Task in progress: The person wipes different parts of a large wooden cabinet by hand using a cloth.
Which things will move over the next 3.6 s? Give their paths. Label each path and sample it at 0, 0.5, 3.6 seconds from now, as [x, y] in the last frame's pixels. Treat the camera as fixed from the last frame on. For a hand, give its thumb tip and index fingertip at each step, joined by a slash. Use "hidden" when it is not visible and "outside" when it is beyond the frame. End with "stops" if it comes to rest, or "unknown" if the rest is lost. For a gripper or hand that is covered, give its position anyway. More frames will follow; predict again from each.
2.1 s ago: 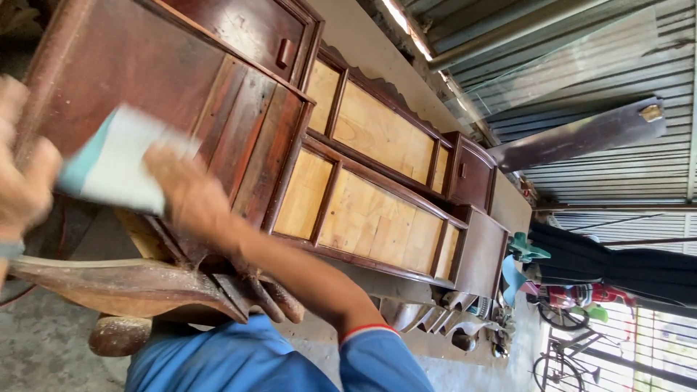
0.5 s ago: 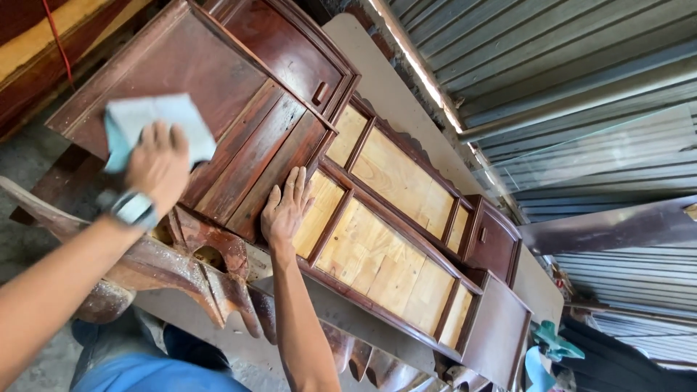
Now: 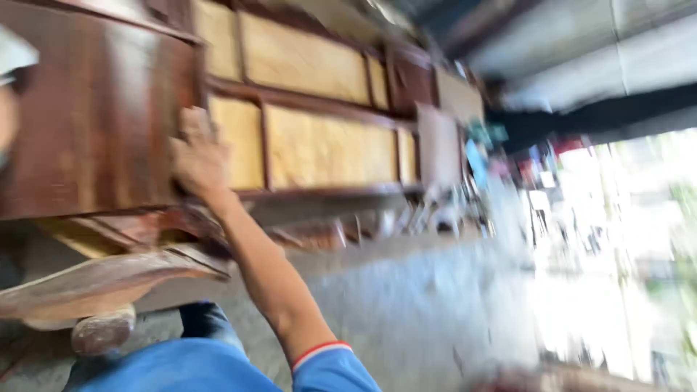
white and teal cloth: [4, 96] [19, 36] outside
right hand: [177, 149]/[178, 135] [164, 165]/[187, 133] outside

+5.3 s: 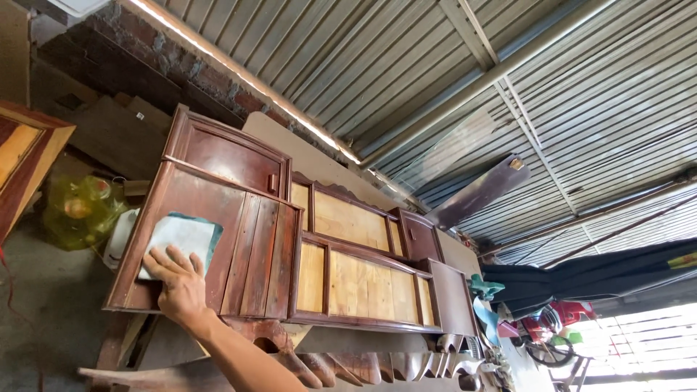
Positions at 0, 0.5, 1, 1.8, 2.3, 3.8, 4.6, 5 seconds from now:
white and teal cloth: [181, 245] [185, 238] [193, 210] [192, 222] [188, 216] [227, 249] [192, 289] [190, 267]
right hand: [170, 279]/[143, 258] [182, 273]/[152, 249] [169, 241]/[159, 208] [180, 259]/[162, 222] [164, 250]/[158, 211] [216, 284]/[196, 258] [193, 327]/[171, 312] [209, 294]/[174, 279]

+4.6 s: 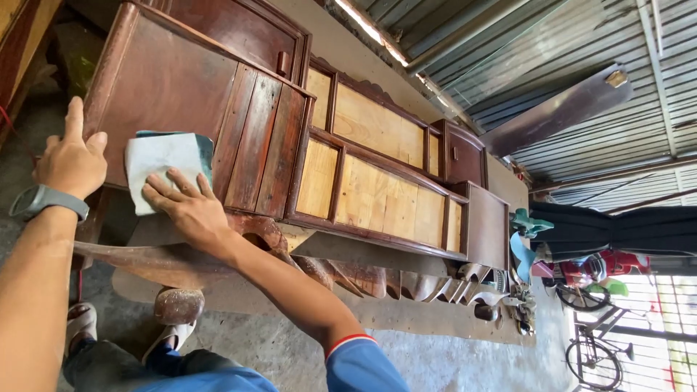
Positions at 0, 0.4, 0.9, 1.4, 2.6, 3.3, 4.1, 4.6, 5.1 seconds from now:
white and teal cloth: [168, 167] [163, 141] [162, 137] [165, 161] [157, 145] [141, 164] [145, 160] [161, 134] [149, 161]
left hand: [99, 132]/[75, 99] [98, 132]/[76, 96] [101, 138]/[76, 104] [97, 128]/[72, 91] [158, 175]/[190, 174] [183, 202]/[170, 198] [174, 192]/[188, 177] [198, 165]/[189, 166] [185, 190]/[188, 182]
right hand: [171, 208]/[144, 188] [191, 176]/[141, 151] [176, 177]/[131, 151] [177, 212]/[135, 175] [271, 228]/[285, 212] [276, 230]/[289, 213] [271, 231]/[281, 217] stops

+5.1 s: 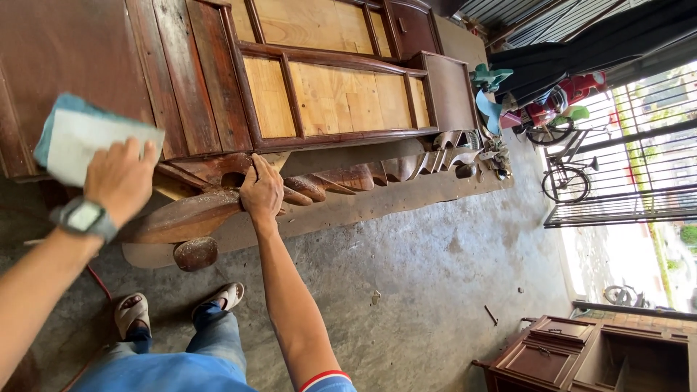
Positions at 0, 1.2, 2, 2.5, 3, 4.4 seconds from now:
white and teal cloth: [96, 142] [95, 155] [72, 137] [75, 155] [85, 159] outside
left hand: [148, 158]/[146, 150] [152, 173]/[149, 158] [98, 170]/[119, 135] [114, 175]/[113, 137] [124, 173]/[127, 140] [37, 58]/[13, 25]
right hand: [251, 168]/[254, 154] [254, 172]/[254, 159] [252, 171]/[254, 156] [253, 172]/[254, 158] [253, 171]/[254, 158] [288, 80]/[299, 66]

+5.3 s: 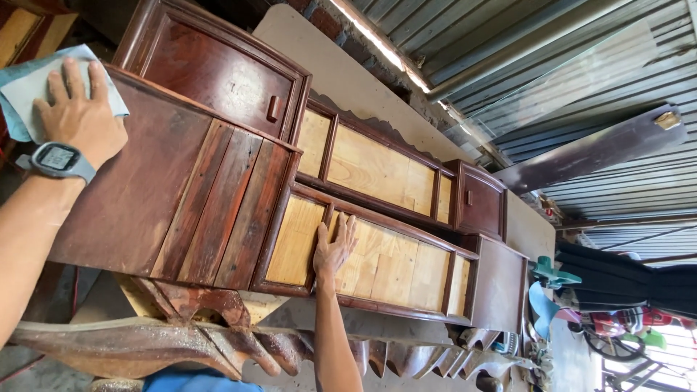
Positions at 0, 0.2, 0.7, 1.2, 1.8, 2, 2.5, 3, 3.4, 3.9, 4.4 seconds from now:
white and teal cloth: [57, 96] [53, 103] [96, 106] [90, 112] [74, 133] [72, 140] [78, 126] [87, 105] [81, 116] [39, 197] [83, 104]
left hand: [120, 119]/[93, 63] [129, 115]/[97, 90] [87, 84]/[75, 96] [86, 96]/[63, 102] [74, 119]/[46, 101] [68, 127]/[51, 100] [67, 119]/[54, 128] [85, 101]/[63, 105] [83, 119]/[60, 113] [29, 197]/[12, 189] [90, 78]/[75, 114]

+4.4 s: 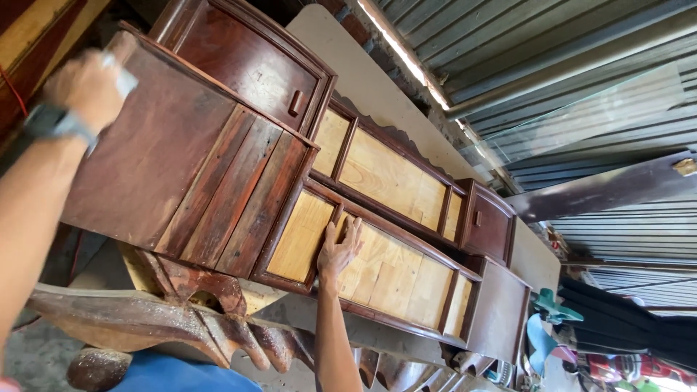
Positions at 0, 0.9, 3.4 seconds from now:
white and teal cloth: [119, 76] [55, 172] [26, 146]
left hand: [129, 53]/[109, 85] [56, 165]/[30, 180] [25, 162]/[42, 94]

